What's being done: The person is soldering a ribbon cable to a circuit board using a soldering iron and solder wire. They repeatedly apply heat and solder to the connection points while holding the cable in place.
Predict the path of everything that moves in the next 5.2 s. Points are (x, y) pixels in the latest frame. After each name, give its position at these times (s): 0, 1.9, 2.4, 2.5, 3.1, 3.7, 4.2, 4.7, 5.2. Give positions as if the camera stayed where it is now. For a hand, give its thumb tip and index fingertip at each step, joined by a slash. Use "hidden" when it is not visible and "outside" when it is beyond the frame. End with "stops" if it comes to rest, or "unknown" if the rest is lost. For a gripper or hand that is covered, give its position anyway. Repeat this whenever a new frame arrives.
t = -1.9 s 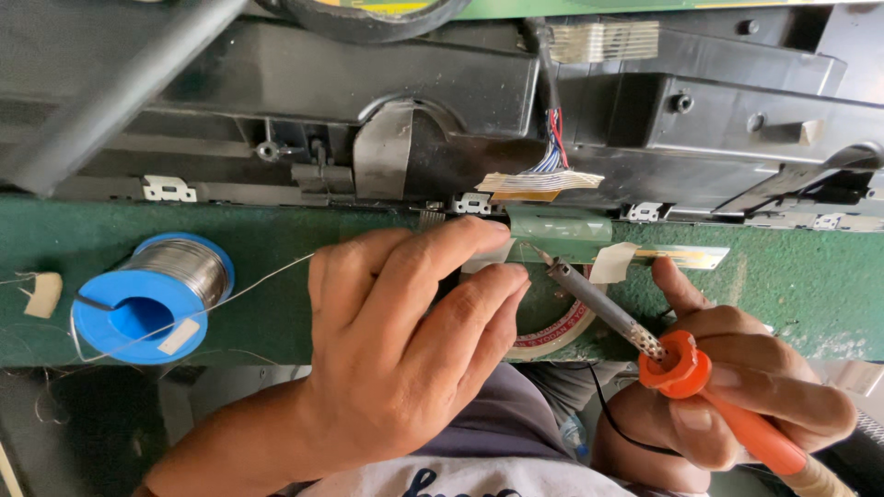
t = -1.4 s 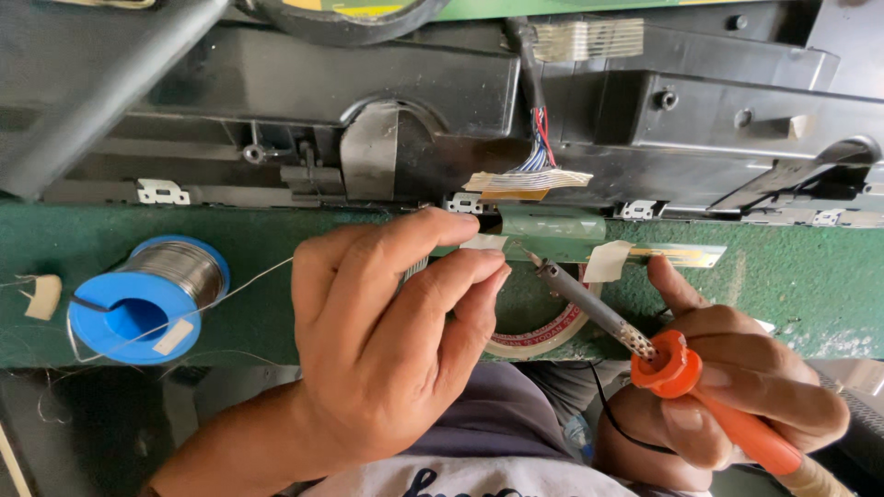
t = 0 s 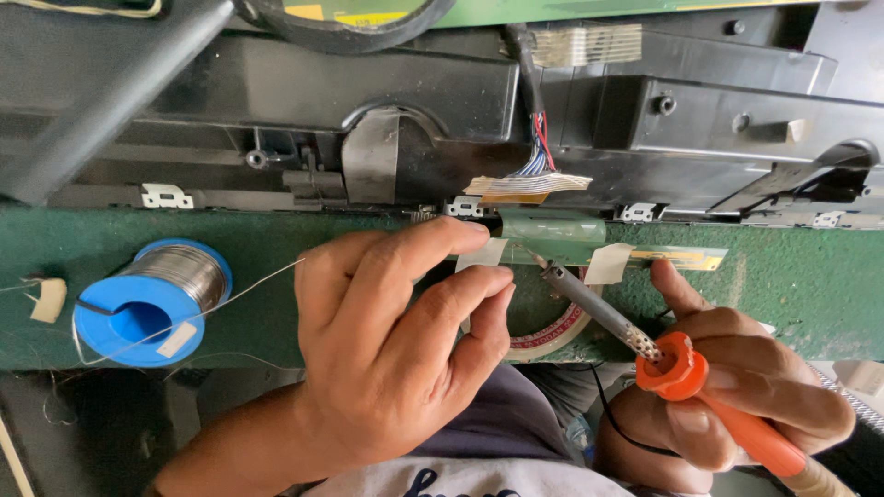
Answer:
silver cutter blade: hidden (779, 349) (779, 349) (779, 349) (743, 346) (749, 333) (733, 303) (613, 297) (566, 275)
left hand: (500, 282)/(491, 280) (494, 243)/(481, 253) (483, 244)/(474, 251) (479, 247)/(466, 254) (535, 329)/(510, 313) (508, 300)/(503, 312) (518, 296)/(499, 302) (519, 280)/(505, 284) (521, 286)/(503, 273)

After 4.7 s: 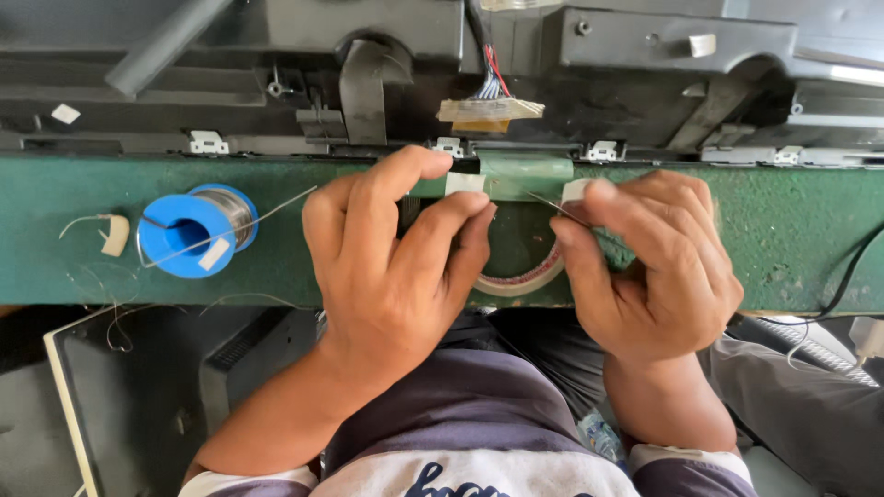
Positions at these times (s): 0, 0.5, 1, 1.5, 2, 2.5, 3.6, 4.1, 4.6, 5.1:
silver cutter blade: (564, 211) (534, 212) (528, 211) (527, 209) (527, 209) (526, 208) (526, 210) (526, 210) (524, 209) (525, 195)
right hand: (566, 219)/(594, 198) (550, 226)/(564, 219) (548, 225)/(562, 221) (547, 222)/(558, 220) (547, 222)/(559, 220) (546, 221)/(558, 220) (544, 221)/(555, 223) stops

